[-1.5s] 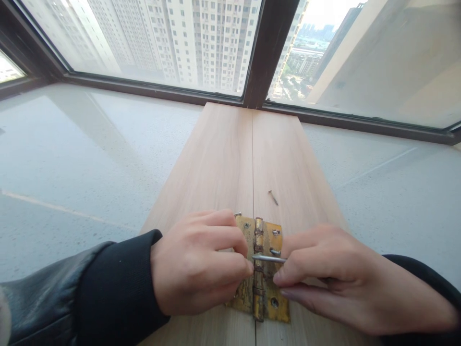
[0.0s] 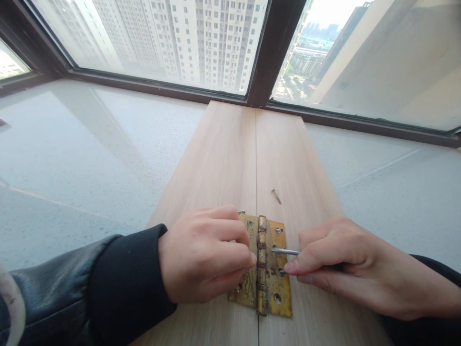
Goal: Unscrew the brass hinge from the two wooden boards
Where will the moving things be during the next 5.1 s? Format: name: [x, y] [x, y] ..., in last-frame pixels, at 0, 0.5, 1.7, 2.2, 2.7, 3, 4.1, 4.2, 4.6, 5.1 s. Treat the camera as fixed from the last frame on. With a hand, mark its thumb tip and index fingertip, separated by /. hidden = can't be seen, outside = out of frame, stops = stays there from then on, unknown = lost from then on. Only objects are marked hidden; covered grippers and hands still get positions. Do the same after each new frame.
black-handled screwdriver: [297, 253] [295, 259] [289, 250] [290, 251] [288, 247] [288, 248] [292, 249] [291, 247] [291, 249] [295, 246]
left hand: [247, 259]/[251, 269] [245, 261]/[251, 272] [247, 265]/[249, 277] [257, 265]/[257, 274] [266, 263]/[260, 269] [260, 263]/[264, 267] [258, 267]/[254, 267] [257, 266]/[257, 269] [259, 271]/[255, 270] [251, 262]/[252, 273]
right hand: [298, 277]/[289, 288] [297, 287]/[281, 292] [291, 278]/[281, 285] [291, 279]/[282, 285] [289, 273]/[279, 279] [291, 273]/[282, 283] [290, 280]/[297, 292] [291, 286]/[290, 286] [290, 279]/[296, 290] [295, 278]/[288, 284]

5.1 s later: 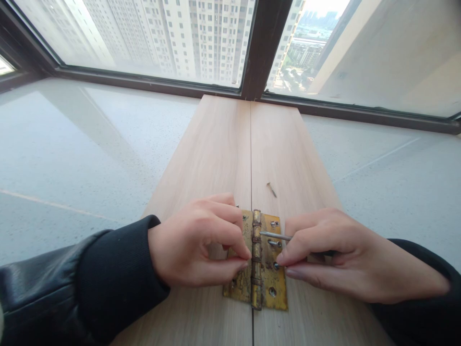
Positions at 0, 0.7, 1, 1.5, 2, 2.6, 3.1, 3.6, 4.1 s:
left hand: [245, 256]/[245, 267] [245, 259]/[241, 270] [250, 261]/[249, 266] [241, 256]/[254, 263] [247, 262]/[251, 265] [247, 264]/[254, 259] [249, 271]/[253, 265] [248, 265]/[250, 266] [251, 272]/[249, 265]
right hand: [290, 270]/[283, 277] [288, 272]/[292, 288] [292, 269]/[306, 287] [293, 272]/[289, 279] [293, 271]/[290, 274] [288, 279]/[279, 270] [289, 275]/[281, 276] [288, 275]/[289, 281] [288, 281]/[284, 278]

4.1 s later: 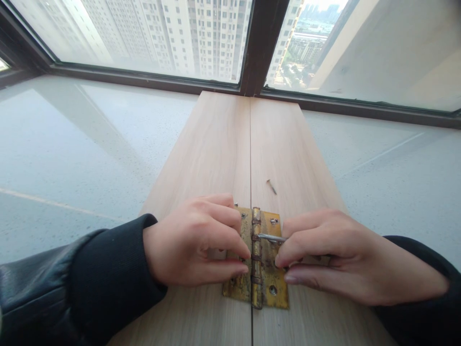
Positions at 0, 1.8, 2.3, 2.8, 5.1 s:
black-handled screwdriver: [285, 239] [250, 278] [255, 274] [259, 268] hidden
dark cross-head screw: hidden [180, 287] [193, 278] [198, 275] hidden
left hand: [250, 270]/[248, 263] [216, 178]/[211, 184] stops
right hand: [288, 279]/[284, 276] [288, 292]/[227, 274] [258, 307]/[238, 253] [269, 282]/[233, 230] unknown

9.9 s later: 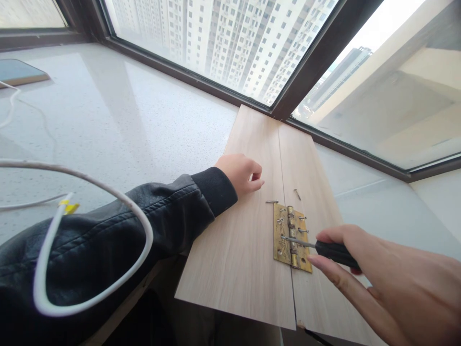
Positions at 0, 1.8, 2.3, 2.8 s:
black-handled screwdriver: hidden [322, 252] [327, 257] [313, 247]

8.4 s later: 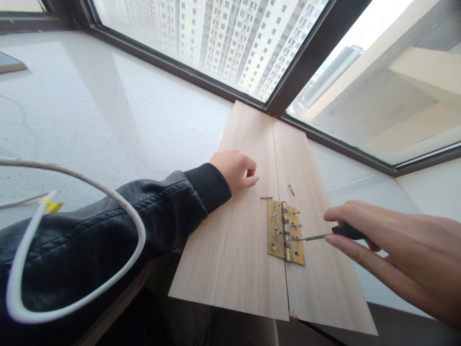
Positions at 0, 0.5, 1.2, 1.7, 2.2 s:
black-handled screwdriver: hidden [338, 235] [335, 234] [335, 233] [333, 226]

